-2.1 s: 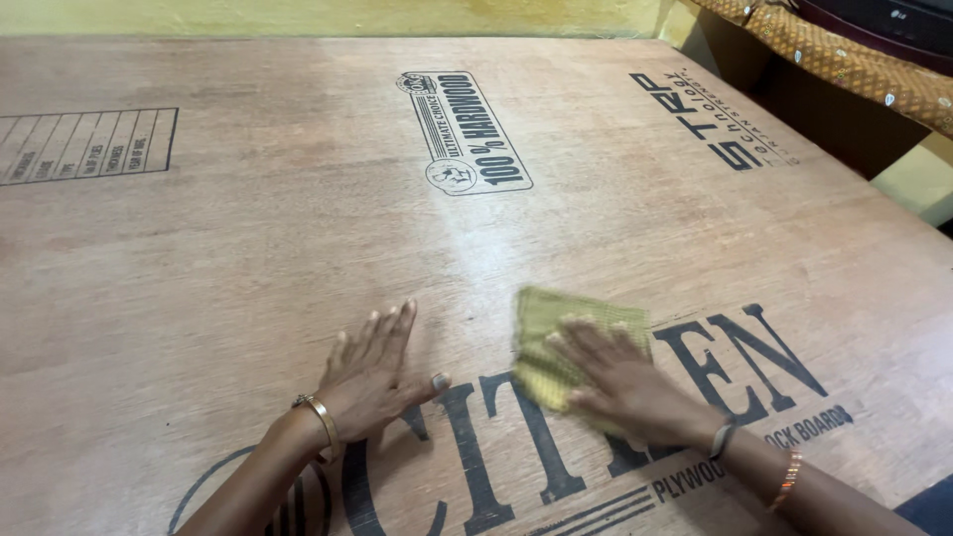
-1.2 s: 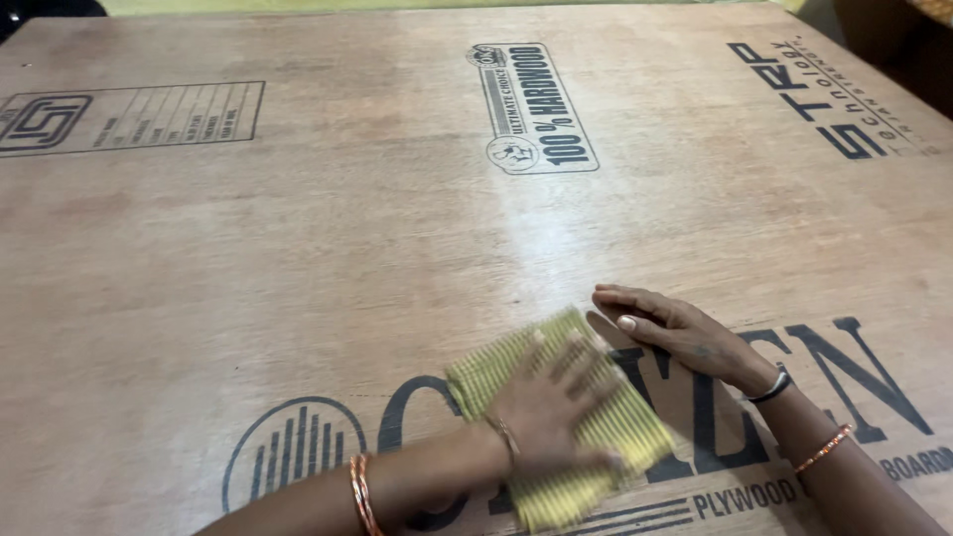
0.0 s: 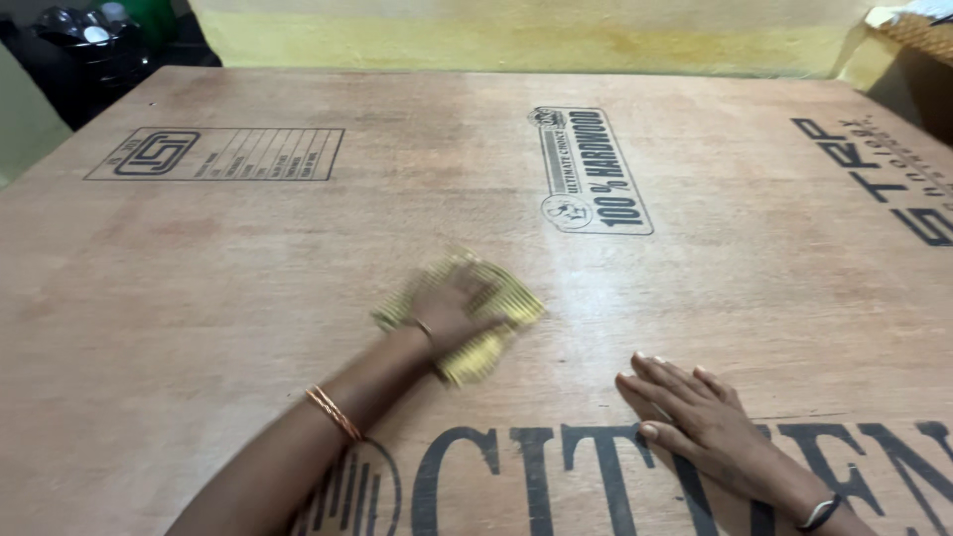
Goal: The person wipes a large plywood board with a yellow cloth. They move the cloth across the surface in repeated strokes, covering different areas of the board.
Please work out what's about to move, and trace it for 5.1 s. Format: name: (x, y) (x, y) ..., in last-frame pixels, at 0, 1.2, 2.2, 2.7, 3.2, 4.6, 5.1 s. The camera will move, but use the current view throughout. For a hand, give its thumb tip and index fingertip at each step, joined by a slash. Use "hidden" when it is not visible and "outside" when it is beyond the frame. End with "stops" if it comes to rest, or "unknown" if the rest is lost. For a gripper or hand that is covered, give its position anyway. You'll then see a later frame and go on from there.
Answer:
yellow checked cloth: (462, 313) (379, 278) (215, 358) outside outside (259, 246) (425, 254)
left hand: (513, 321)/(495, 283) (424, 273)/(414, 242) (283, 346)/(264, 296) outside/(209, 472) (15, 413)/outside (311, 230)/(282, 206) (464, 262)/(455, 226)
right hand: (642, 424)/(620, 376) (633, 412)/(623, 369) (294, 400)/(293, 335) outside/(328, 535) outside/(344, 522) (428, 354)/(408, 329) (457, 310)/(449, 276)

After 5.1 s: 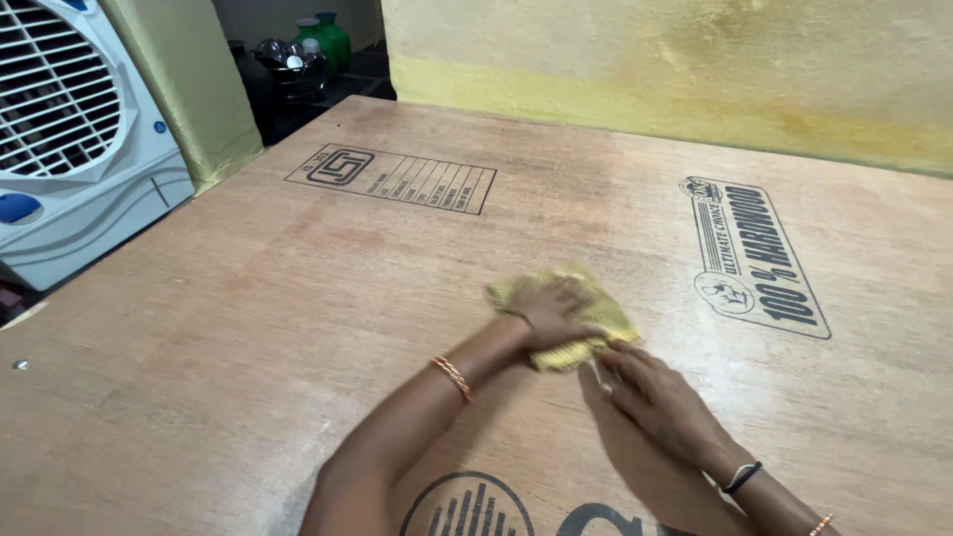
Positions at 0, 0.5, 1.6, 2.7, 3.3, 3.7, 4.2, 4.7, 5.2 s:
yellow checked cloth: (563, 316) (263, 276) (625, 255) (6, 358) outside (242, 277) (595, 295) (179, 350) (513, 426)
left hand: (606, 334)/(596, 293) (296, 258)/(280, 249) (641, 281)/(639, 264) (73, 352)/(28, 344) (48, 432)/outside (297, 269)/(252, 257) (624, 322)/(612, 287) (237, 356)/(209, 326) (546, 470)/(534, 405)

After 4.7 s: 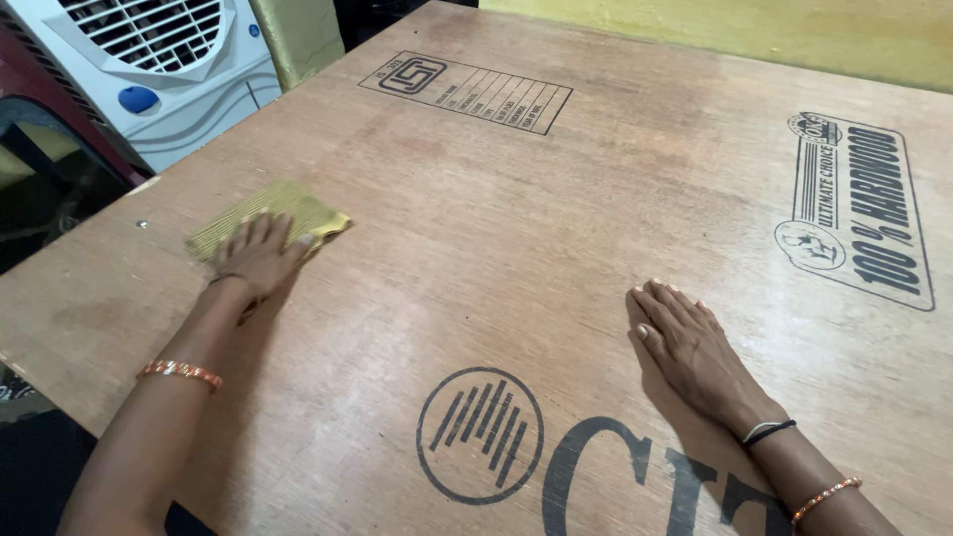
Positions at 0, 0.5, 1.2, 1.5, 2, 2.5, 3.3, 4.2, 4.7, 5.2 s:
yellow checked cloth: (270, 228) (545, 335) (201, 342) (463, 478) (460, 234) (678, 206) (518, 180) (561, 441) (648, 467) (742, 419)
left hand: (315, 240)/(294, 212) (568, 377)/(569, 321) (251, 373)/(221, 328) outside/(484, 456) (492, 257)/(486, 220) (716, 237)/(695, 205) (548, 201)/(531, 175) (591, 516)/(563, 398) outside/(661, 435) (787, 508)/(768, 398)
right hand: (642, 327)/(640, 289) (648, 329)/(643, 291) (642, 325)/(638, 289) (642, 327)/(640, 289) (638, 327)/(637, 288) (644, 334)/(646, 300) (644, 341)/(643, 303) (564, 417)/(563, 360) (663, 496)/(674, 426) (779, 475)/(764, 406)

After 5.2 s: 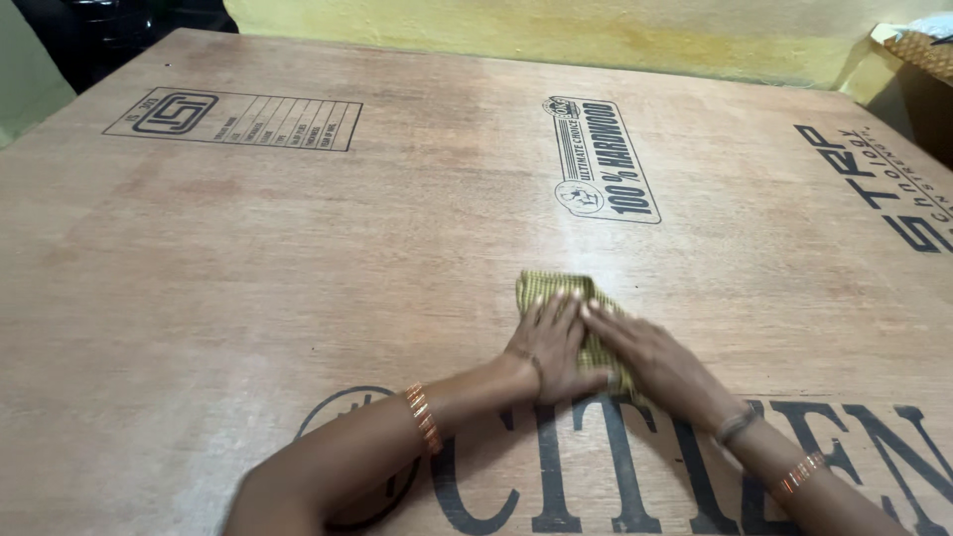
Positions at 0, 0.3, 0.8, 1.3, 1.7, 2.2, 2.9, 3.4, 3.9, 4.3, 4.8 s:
yellow checked cloth: (573, 328) (562, 446) (663, 340) (628, 467) (787, 389) (548, 413) (747, 250) (615, 205) (563, 181) (325, 218) (521, 152)
left hand: (619, 378)/(586, 305) (583, 527)/(574, 436) (559, 383)/(560, 341) (590, 374)/(593, 339) (598, 374)/(588, 320) (581, 325)/(571, 288) (594, 383)/(585, 320) (599, 381)/(589, 317) (600, 380)/(590, 316) (597, 376)/(590, 319) (593, 376)/(584, 312)
right hand: (608, 357)/(583, 311) (589, 517)/(573, 441) (664, 383)/(664, 330) outside/(616, 461) (774, 436)/(773, 382) (571, 452)/(534, 403) (717, 269)/(725, 254) (606, 229)/(611, 218) (542, 200)/(550, 179) (321, 242)/(308, 218) (502, 173)/(513, 151)

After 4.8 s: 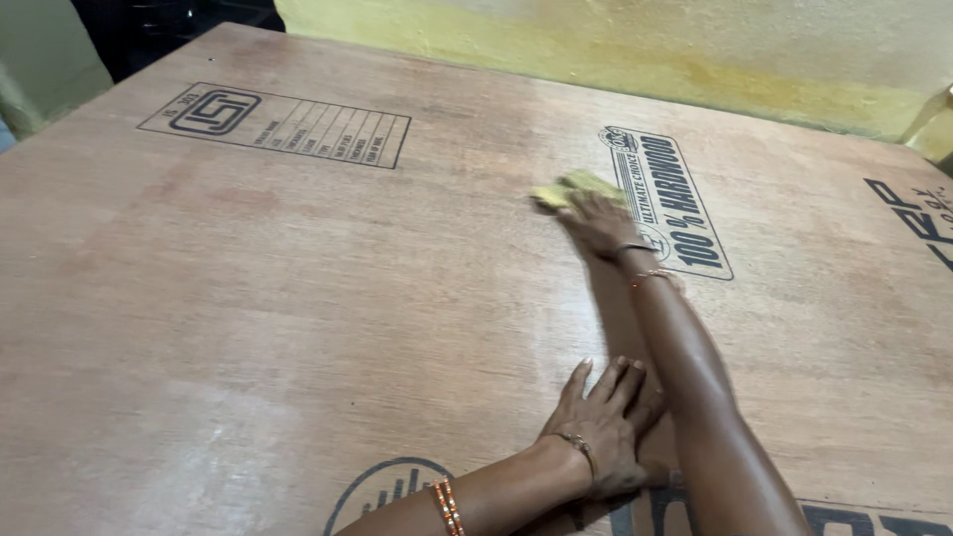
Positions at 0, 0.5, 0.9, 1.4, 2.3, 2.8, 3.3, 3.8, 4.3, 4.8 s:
yellow checked cloth: (581, 194) (924, 328) outside (699, 404) outside (495, 417) outside (908, 507) outside outside
left hand: (669, 472)/(656, 390) (676, 484)/(661, 399) (685, 482)/(666, 399) (674, 452)/(642, 372) (425, 473)/(427, 394) (369, 422)/(394, 356) (375, 442)/(393, 382) (397, 481)/(410, 406) (400, 483)/(413, 404) (389, 465)/(405, 398)
right hand: (560, 214)/(570, 190) (884, 327)/(914, 324) (930, 388)/(952, 371) (698, 468)/(691, 400) outside (484, 503)/(459, 426) outside outside/(882, 534) outside outside

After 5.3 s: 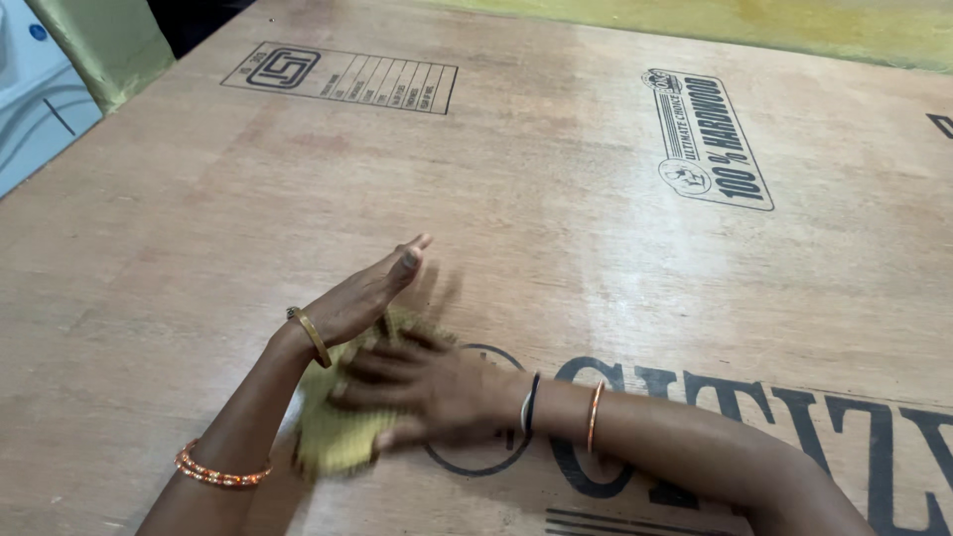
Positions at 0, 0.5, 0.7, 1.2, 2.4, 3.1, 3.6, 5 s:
yellow checked cloth: (365, 395) (796, 237) outside outside (783, 195) (851, 178) outside outside
left hand: (410, 263)/(420, 239) (466, 339)/(458, 293) (475, 357)/(473, 302) (696, 389)/(690, 326) (854, 423)/(838, 354) (837, 417)/(886, 335) (818, 416)/(871, 346) (690, 387)/(696, 333)
right hand: (387, 452)/(341, 394) (768, 263)/(782, 238) outside outside (757, 217)/(759, 192) (823, 197)/(826, 177) outside outside/(839, 535)

